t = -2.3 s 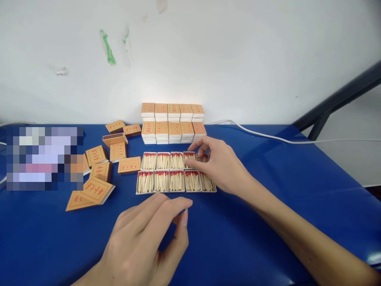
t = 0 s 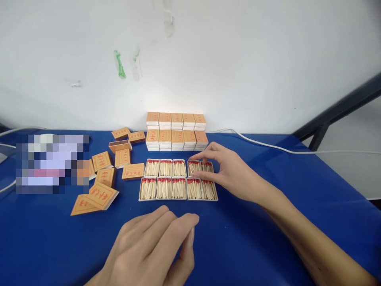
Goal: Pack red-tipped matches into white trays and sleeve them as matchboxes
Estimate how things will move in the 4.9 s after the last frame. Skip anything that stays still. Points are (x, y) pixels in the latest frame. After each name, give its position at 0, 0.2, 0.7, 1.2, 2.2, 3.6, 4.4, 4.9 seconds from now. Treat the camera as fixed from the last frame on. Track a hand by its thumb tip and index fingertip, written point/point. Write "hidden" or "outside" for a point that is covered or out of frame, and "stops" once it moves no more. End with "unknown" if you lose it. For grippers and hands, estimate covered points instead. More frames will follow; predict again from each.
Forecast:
orange matchbox sleeve: (104, 195) (104, 195) (104, 195) (104, 195) (104, 195) (104, 195) (97, 194) (167, 179)
left hand: (179, 223)/(196, 222) (180, 221)/(197, 218) (180, 224)/(196, 221) (181, 222)/(194, 220) (129, 156)/(126, 139) (140, 141)/(130, 141) (105, 198)/(108, 182) (174, 195)/(171, 173)
right hand: (191, 171)/(189, 161) (192, 172)/(189, 161) (195, 163)/(192, 160) (193, 165)/(190, 162) (212, 159)/(204, 162) (217, 162)/(214, 161) stops

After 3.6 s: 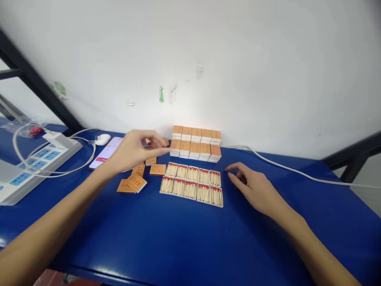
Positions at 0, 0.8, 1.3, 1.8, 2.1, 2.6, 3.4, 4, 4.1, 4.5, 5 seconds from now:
orange matchbox sleeve: (136, 183) (135, 180) (184, 179) (181, 193) (181, 194) (182, 195) (184, 198) (185, 210) (186, 211) (190, 230) (187, 228)
white tray of red-tipped matches: (217, 196) (217, 196) (217, 196) (217, 196) (217, 196) (222, 199) (224, 202) (221, 195) (217, 198) (216, 217) (215, 216)
left hand: (170, 147)/(162, 146) (143, 182)/(143, 173) (188, 190)/(188, 174) (186, 197)/(191, 183) (185, 199)/(190, 185) (185, 199)/(193, 186) (188, 203)/(193, 189) (193, 220)/(188, 212) (190, 217)/(190, 212) (181, 234)/(195, 232) (186, 226)/(190, 221)
right hand: (228, 173)/(226, 173) (227, 175)/(225, 172) (228, 176)/(225, 172) (223, 184)/(230, 196) (219, 193)/(227, 200) (222, 196)/(228, 202) (226, 207)/(230, 206) (221, 200)/(224, 197) (218, 204)/(220, 199) (222, 225)/(220, 218) (220, 223)/(217, 217)

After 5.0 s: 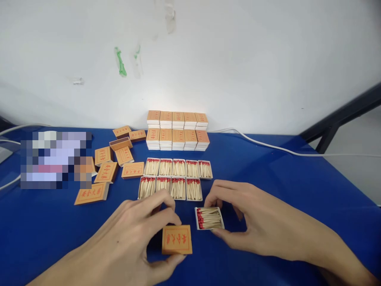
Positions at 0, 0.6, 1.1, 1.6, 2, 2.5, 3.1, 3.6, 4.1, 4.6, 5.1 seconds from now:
orange matchbox sleeve: (177, 239) (174, 215) (174, 216) (172, 211) (172, 208) (171, 206) (171, 208) (172, 210) (177, 221) (177, 204) (177, 225)
white tray of red-tipped matches: (209, 218) (200, 211) (198, 215) (197, 211) (197, 207) (199, 203) (202, 204) (200, 206) (197, 222) (190, 221) (177, 248)
left hand: (175, 240)/(180, 233) (178, 218)/(184, 206) (179, 219)/(182, 204) (179, 217)/(180, 200) (179, 215)/(182, 195) (179, 215)/(180, 195) (181, 219)/(179, 196) (177, 218)/(182, 197) (182, 232)/(187, 204) (173, 193)/(174, 188) (184, 205)/(172, 203)
right hand: (217, 226)/(212, 219) (208, 220)/(201, 213) (206, 220)/(195, 212) (202, 217)/(193, 205) (202, 214)/(189, 197) (209, 212)/(192, 204) (211, 211)/(193, 205) (209, 213)/(191, 207) (200, 234)/(189, 205) (193, 224)/(192, 203) (177, 266)/(179, 202)

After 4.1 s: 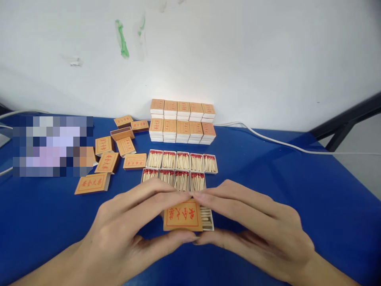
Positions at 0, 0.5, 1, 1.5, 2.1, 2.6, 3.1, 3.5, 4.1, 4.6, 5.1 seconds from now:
orange matchbox sleeve: (182, 216) (183, 198) (183, 220) (186, 221) (184, 220) (188, 221) (196, 199) (233, 143) (218, 129) (215, 128) (212, 127)
white tray of red-tipped matches: (205, 218) (197, 216) (182, 244) hidden hidden hidden hidden hidden hidden hidden hidden
left hand: (187, 227)/(194, 199) (178, 186)/(179, 181) (190, 199)/(177, 196) (193, 206)/(176, 192) (188, 201)/(171, 187) (191, 203)/(175, 188) (192, 206)/(178, 187) (177, 193)/(167, 180) (135, 150)/(136, 152) (130, 144)/(133, 147) (135, 148)/(137, 150)
right hand: (206, 230)/(197, 200) (198, 219)/(199, 198) (181, 261)/(185, 196) (185, 240)/(181, 200) (184, 236)/(183, 200) (188, 240)/(185, 199) (200, 213)/(198, 179) (231, 154)/(241, 130) (215, 129)/(218, 125) (211, 127)/(211, 122) (209, 127)/(209, 122)

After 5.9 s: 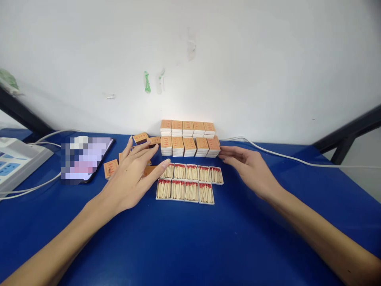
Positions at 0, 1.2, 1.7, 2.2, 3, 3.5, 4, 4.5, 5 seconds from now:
orange matchbox sleeve: (151, 171) (151, 171) (151, 171) (151, 171) (151, 167) (193, 243) (189, 201) (190, 198) (192, 195)
white tray of red-tipped matches: (217, 175) (217, 175) (217, 175) (217, 175) (216, 175) (226, 177) (233, 179) (230, 173) (216, 192)
left hand: (170, 163)/(167, 147) (166, 158)/(166, 148) (165, 156)/(167, 148) (152, 156)/(149, 153) (150, 170)/(153, 161) (188, 237)/(196, 235) (181, 205)/(188, 190) (187, 205)/(192, 186) (191, 205)/(192, 185)
right hand: (223, 158)/(216, 149) (216, 158)/(207, 151) (219, 159)/(207, 150) (227, 159)/(221, 146) (215, 186)/(212, 167) (227, 188)/(222, 166) (227, 181)/(227, 171) (226, 178)/(227, 174) (218, 201)/(213, 187)

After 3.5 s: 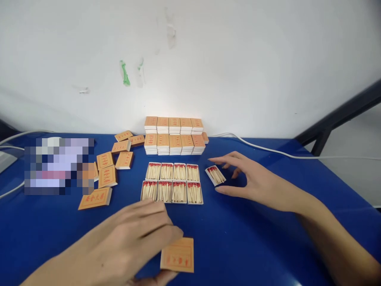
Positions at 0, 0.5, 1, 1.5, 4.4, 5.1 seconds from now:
orange matchbox sleeve: (177, 254) (172, 206) (172, 204) (175, 198) (178, 213) (175, 210)
white tray of red-tipped matches: (215, 175) (222, 177) (219, 171) (203, 193) hidden (200, 210)
left hand: (172, 247)/(181, 244) (165, 210)/(172, 193) (171, 211)/(176, 189) (176, 210)/(177, 188) (187, 234)/(178, 198) (185, 227)/(177, 195)
right hand: (216, 187)/(211, 164) (216, 179)/(216, 169) (215, 176)/(216, 172) (205, 203)/(199, 188) unknown

